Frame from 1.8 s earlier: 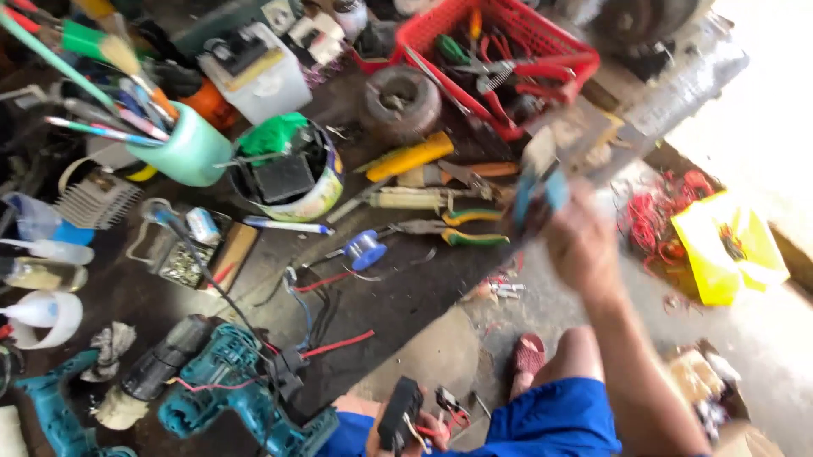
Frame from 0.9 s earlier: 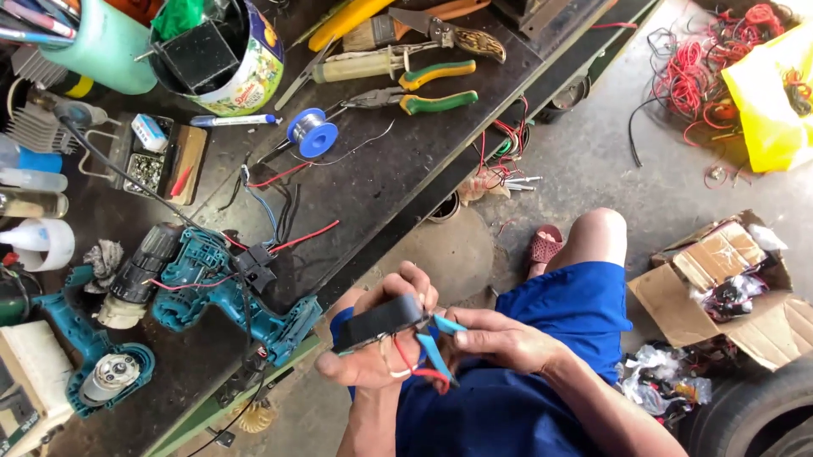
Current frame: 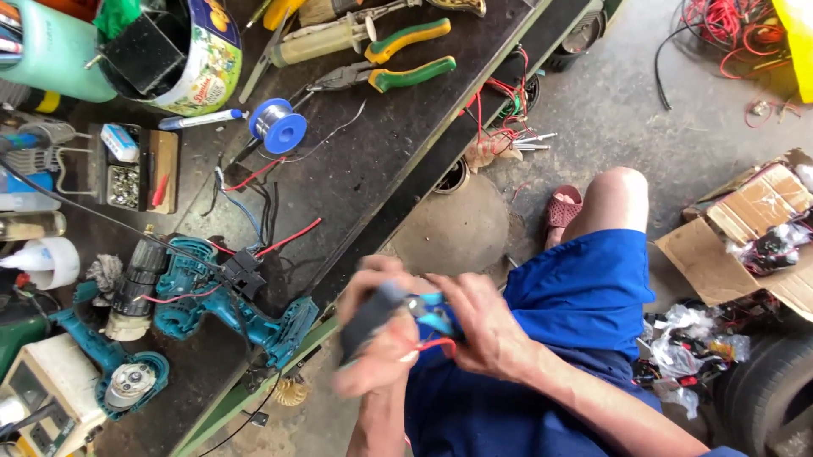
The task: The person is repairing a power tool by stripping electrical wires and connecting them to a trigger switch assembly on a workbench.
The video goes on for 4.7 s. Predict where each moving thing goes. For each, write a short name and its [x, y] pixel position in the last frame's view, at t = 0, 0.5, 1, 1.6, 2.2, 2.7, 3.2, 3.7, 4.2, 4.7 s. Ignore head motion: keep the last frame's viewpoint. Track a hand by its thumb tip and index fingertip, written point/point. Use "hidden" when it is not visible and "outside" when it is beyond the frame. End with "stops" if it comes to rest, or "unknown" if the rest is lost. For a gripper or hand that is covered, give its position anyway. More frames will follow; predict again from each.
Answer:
blue-handled wire strippers: [432, 312] [463, 299] [462, 301] [465, 302] [473, 308] [472, 310] [457, 317] [464, 305] [459, 302] [479, 291]
black battery connector plate wired to a switch: [373, 321] [390, 281] [418, 274] [423, 281] [432, 288] [434, 290] [428, 304] [438, 291] [429, 285] [389, 294]
left hand: [361, 314]/[374, 296] [388, 332]/[390, 265] [414, 317]/[421, 261] [415, 320]/[430, 272] [416, 330]/[440, 274] [440, 334]/[435, 271] [442, 364]/[420, 271] [460, 347]/[425, 264] [433, 319]/[426, 265] [364, 352]/[394, 273]
right hand: [448, 339]/[434, 278] [465, 307]/[459, 259] [462, 311]/[452, 265] [469, 308]/[458, 261] [477, 311]/[468, 267] [475, 309]/[463, 267] [472, 321]/[458, 276] [469, 297]/[474, 280] [471, 293]/[476, 286] [483, 291]/[487, 281]

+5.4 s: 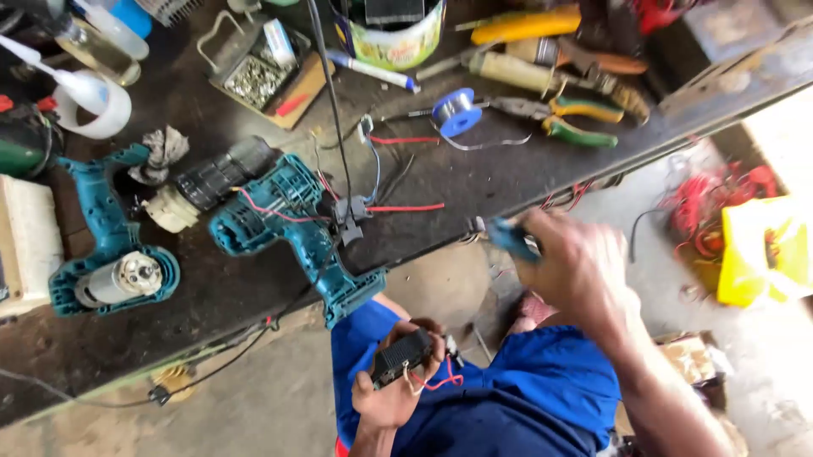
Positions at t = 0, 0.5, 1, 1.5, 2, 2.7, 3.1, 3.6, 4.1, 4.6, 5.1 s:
blue-handled wire strippers: [508, 237] [511, 172] [586, 84] stops
black battery connector plate wired to a switch: [403, 357] [403, 355] [415, 301] [427, 289] [445, 299] [476, 232] [483, 202] [513, 188] [515, 170] [499, 149] [423, 81]
blue solder wire spool: [456, 113] [456, 113] [456, 113] [456, 113] [456, 113] [456, 113] [456, 113] [456, 113] [446, 110] [457, 92] [354, 320]
left hand: [362, 371]/[418, 333] [362, 359]/[407, 331] [408, 310]/[425, 296] [444, 304]/[441, 287] [430, 313]/[470, 274] [421, 239]/[479, 265] [452, 209]/[485, 226] [487, 196]/[500, 215] [444, 137]/[454, 81] [467, 109]/[478, 76] [354, 314]/[373, 295]
right hand: [509, 244]/[522, 236] [493, 187]/[501, 176] [537, 200]/[560, 162] [468, 315]/[460, 307] [507, 316]/[508, 295] [539, 229]/[515, 233] [515, 328]/[498, 247] [601, 283]/[588, 268] [575, 284]/[565, 272] [566, 248]/[556, 242] [500, 131]/[504, 117]

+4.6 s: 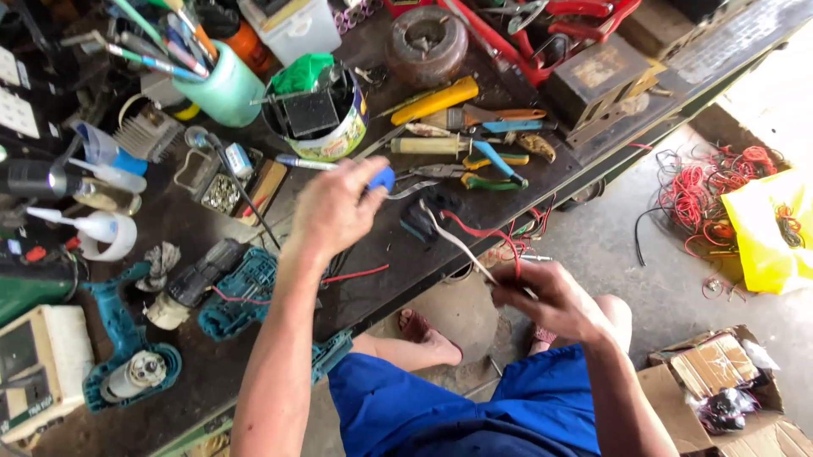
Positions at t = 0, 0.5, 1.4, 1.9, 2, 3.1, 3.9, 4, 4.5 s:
black battery connector plate wired to a switch: [429, 216] [356, 173] [322, 184] stops
blue solder wire spool: [379, 180] [315, 393] [407, 426] [417, 417] [402, 392] [426, 431] [351, 431] [365, 432] [401, 419]
left hand: [384, 195]/[389, 166] [309, 389]/[329, 368] [413, 408]/[425, 413] [409, 409]/[417, 386] [394, 389]/[402, 370] [427, 425]/[423, 397] [330, 429]/[344, 421] [334, 437]/[351, 426] [388, 410]/[389, 401]
right hand: [497, 296]/[488, 291] [420, 204]/[420, 193] [435, 416]/[425, 395] [452, 379]/[448, 380] [450, 386]/[448, 387] [428, 400]/[434, 401] [351, 453]/[373, 440] [374, 454]/[393, 435] [387, 447]/[379, 404]

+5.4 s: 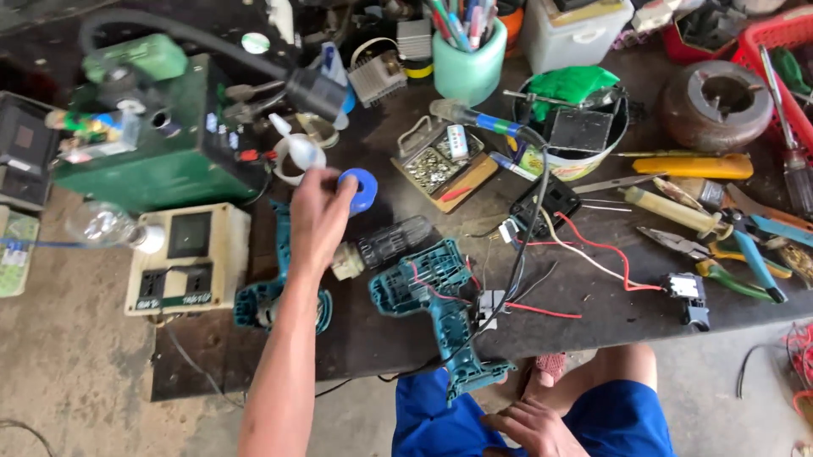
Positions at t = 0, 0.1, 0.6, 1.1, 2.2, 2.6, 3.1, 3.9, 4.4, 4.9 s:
blue solder wire spool: [357, 190] [375, 182] stops
black trigger switch with pink, red and blue wires: [490, 307] [490, 307] [490, 307] [490, 307] [503, 306] [556, 316] [544, 341] [542, 333] [517, 320] [526, 324]
left hand: [350, 182]/[345, 185] [367, 169]/[359, 172] [361, 162]/[359, 172] [434, 204]/[434, 203] [469, 336]/[461, 336] [532, 362]/[502, 322] [577, 371]/[556, 313] [553, 359]/[532, 308] [545, 342]/[529, 294] [556, 347]/[540, 299]
right hand: [484, 451]/[484, 419] [500, 445]/[491, 422] [525, 411]/[531, 378] [568, 409]/[571, 392] [515, 305]/[513, 285] [581, 322]/[558, 291] [598, 333]/[577, 297] [594, 311]/[577, 306] [705, 317]/[687, 312] [683, 189]/[668, 174]

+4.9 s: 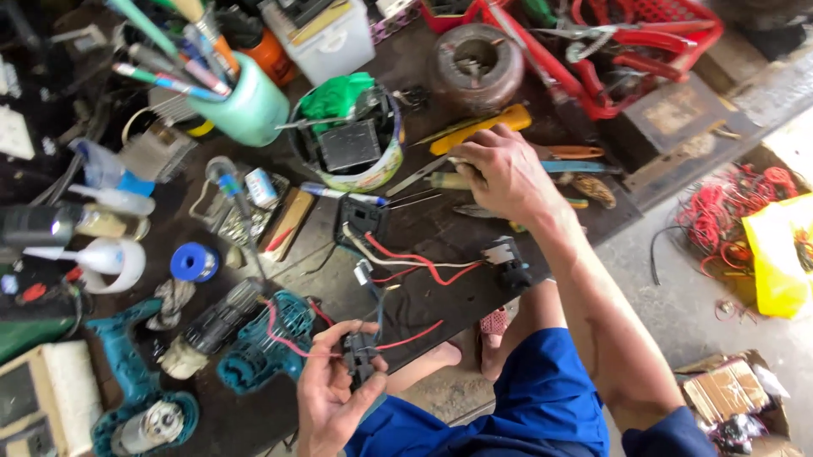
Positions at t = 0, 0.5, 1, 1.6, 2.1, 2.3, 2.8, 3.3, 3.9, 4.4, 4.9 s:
black battery connector plate wired to a switch: [360, 225] [360, 225] [356, 232] [318, 262] stops
black trigger switch with pink, red and blue wires: [360, 355] [363, 363] [368, 363] [380, 362] [378, 357] [377, 362] [367, 359] [353, 374] [382, 369] [393, 380] [393, 380]
key ring with small metal picks: [412, 98] [412, 98] [412, 98] [412, 98] [412, 98] [412, 98] [452, 56] [471, 119] [480, 402] [453, 406] [437, 406]
left hand: [381, 373]/[362, 328] [397, 376]/[377, 328] [402, 376]/[384, 334] [409, 380]/[388, 331] [404, 371]/[384, 325] [403, 375]/[386, 330] [406, 371]/[380, 328] [366, 396]/[352, 349] [390, 389]/[372, 343] [410, 398]/[376, 352] [416, 396]/[379, 361]
right hand: [464, 165]/[447, 156] [434, 180]/[434, 166] [384, 208]/[390, 198] [427, 232]/[430, 225] [508, 211]/[509, 180] [446, 132]/[440, 122] [420, 120]/[427, 100] [482, 125]/[495, 121] [457, 407]/[448, 389] [440, 429]/[413, 384] [425, 427]/[400, 390]

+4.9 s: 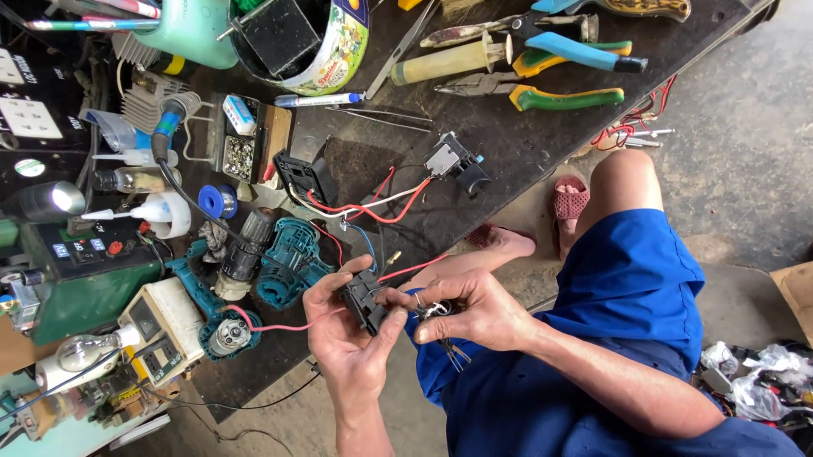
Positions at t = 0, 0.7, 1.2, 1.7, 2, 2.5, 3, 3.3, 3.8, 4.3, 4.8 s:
black trigger switch with pink, red and blue wires: [366, 301] [366, 330] [371, 318] [386, 327] [383, 324] [389, 325] [392, 321] [388, 326] [391, 324] stops
key ring with small metal picks: [436, 317] [429, 322] [401, 307] hidden hidden hidden hidden hidden hidden hidden hidden
left hand: [401, 312]/[352, 283] [401, 326]/[343, 327] [402, 333]/[365, 288] [420, 350]/[383, 294] [402, 330]/[386, 291] [400, 326]/[389, 292] [400, 325]/[395, 292] [405, 320]/[395, 293] [409, 317]/[401, 295] [412, 315]/[412, 300] [409, 315]/[408, 297]
right hand: [420, 340]/[399, 303] [422, 349]/[404, 308] [415, 311]/[410, 295] [419, 321]/[402, 295] [419, 327]/[409, 304] [425, 333]/[414, 314] [421, 330]/[422, 319] [423, 311]/[413, 294] [425, 311]/[415, 293] [430, 312]/[418, 301] [432, 312]/[416, 300]

